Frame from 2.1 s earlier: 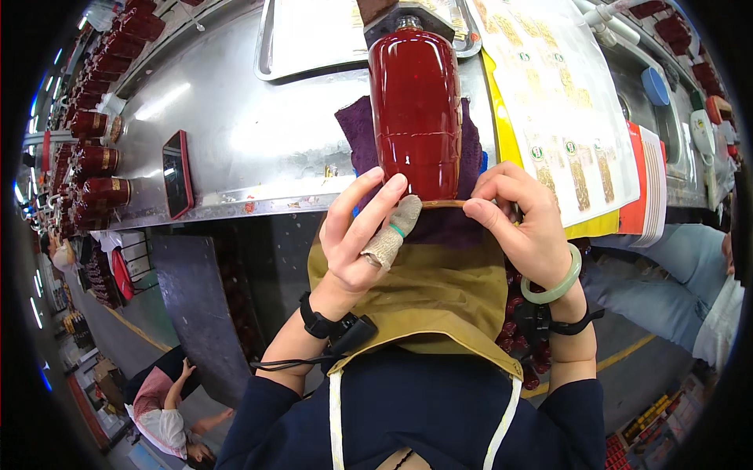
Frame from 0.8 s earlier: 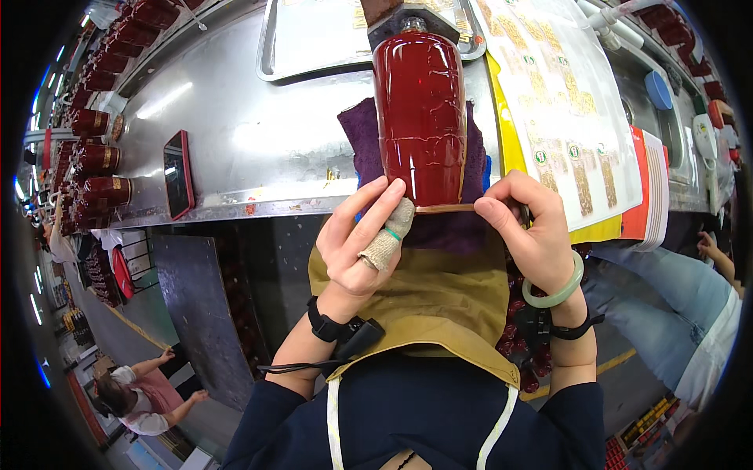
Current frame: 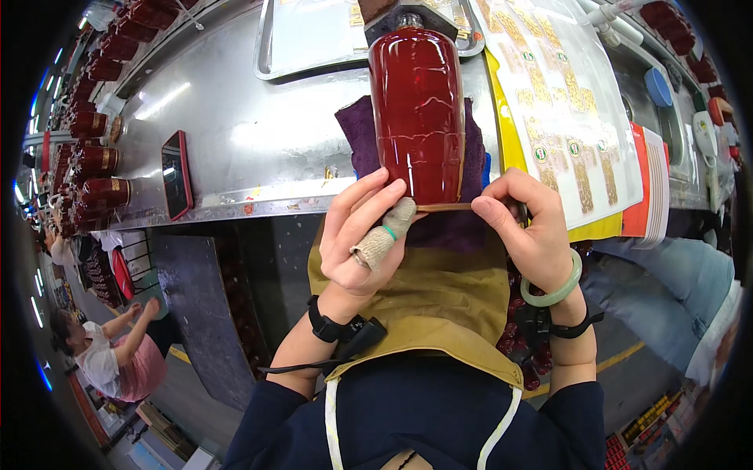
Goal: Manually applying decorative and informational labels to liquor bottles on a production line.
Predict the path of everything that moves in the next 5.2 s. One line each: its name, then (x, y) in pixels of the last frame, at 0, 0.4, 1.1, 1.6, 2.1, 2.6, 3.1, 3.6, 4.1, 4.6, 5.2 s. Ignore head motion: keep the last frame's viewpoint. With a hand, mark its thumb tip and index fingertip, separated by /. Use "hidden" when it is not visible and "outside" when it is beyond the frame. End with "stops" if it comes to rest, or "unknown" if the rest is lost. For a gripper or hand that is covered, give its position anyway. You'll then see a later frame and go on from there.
left hand: (418, 199)/(412, 194) (412, 206)/(410, 206) (404, 204)/(401, 197) (413, 201)/(413, 200) (405, 208)/(404, 214) (400, 203)/(396, 209) (408, 206)/(394, 188) (399, 208)/(397, 204) (410, 204)/(411, 190) (401, 205)/(398, 191) (401, 200)/(394, 198)

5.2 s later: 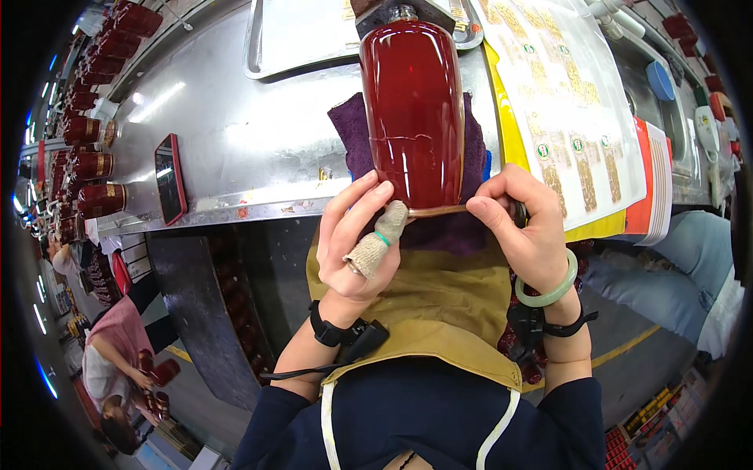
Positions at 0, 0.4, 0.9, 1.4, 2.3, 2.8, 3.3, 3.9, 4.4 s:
small black scraper: (518, 213) (521, 213) (525, 221) (530, 230) (517, 216) (509, 216) (510, 221) (496, 215) (489, 215)
left hand: (399, 201)/(392, 200) (399, 210)/(405, 200) (401, 203)/(405, 200) (406, 206)/(387, 186) (397, 207)/(396, 198) (405, 206)/(396, 188) (405, 205)/(412, 202) (402, 205)/(402, 196) (402, 206)/(404, 198)
right hand: (469, 203)/(483, 206) (471, 201)/(485, 207) (482, 193)/(479, 204) (477, 223)/(490, 223) (470, 205)/(482, 209) (459, 206)/(471, 206) (456, 210)/(469, 211) (440, 205)/(462, 204) (431, 203)/(461, 203)

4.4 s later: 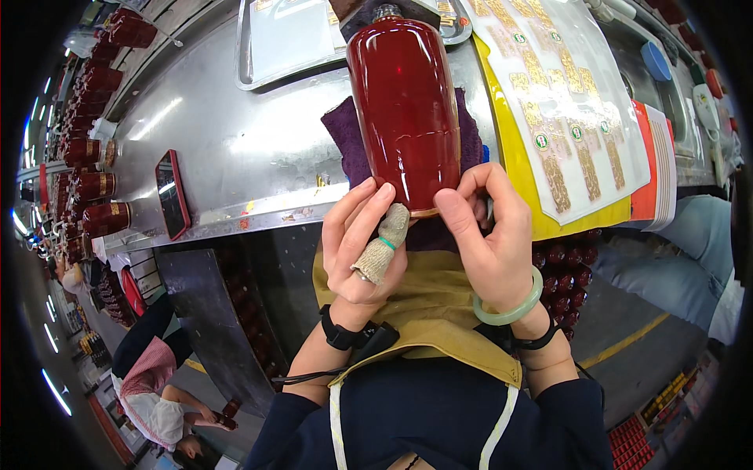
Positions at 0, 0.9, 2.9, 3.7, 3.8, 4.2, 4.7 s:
small black scraper: (488, 211) (486, 210) (494, 204) (462, 220) stops
left hand: (400, 208)/(399, 200) (397, 209)/(404, 202) (406, 216)/(404, 195) (393, 195)/(372, 164) (394, 199)/(379, 165) (389, 196)/(367, 160) (399, 194)/(393, 156)
right hand: (428, 203)/(459, 201) (429, 206)/(457, 200) (500, 182)/(497, 169) (463, 197)/(466, 185) stops

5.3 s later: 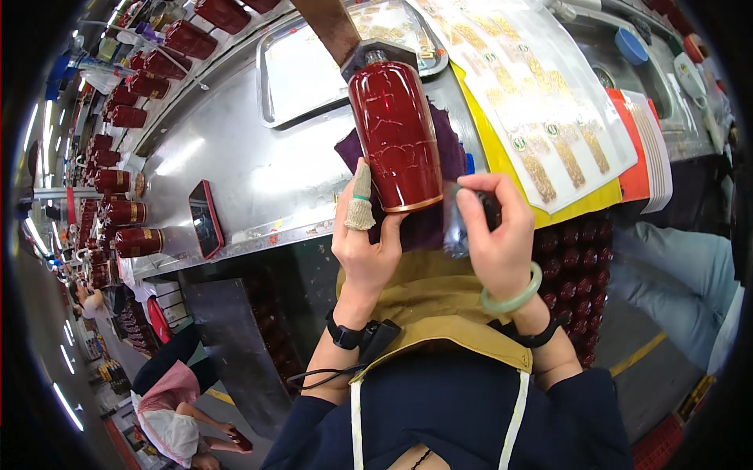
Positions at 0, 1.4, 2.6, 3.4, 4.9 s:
small black scraper: (462, 216) hidden (422, 76) (491, 163) (483, 158)
gold decal label with green round emblem: hidden hidden (351, 163) (415, 170) (416, 171)
left hand: (396, 205)/(364, 167) (407, 217)/(374, 183) (284, 170)/(371, 90) (359, 174)/(358, 144) (369, 175)/(362, 153)
right hand: (460, 196)/(463, 190) (548, 53)/(573, 48) (333, 114)/(377, 125) (448, 166)/(464, 171) (446, 156)/(450, 165)

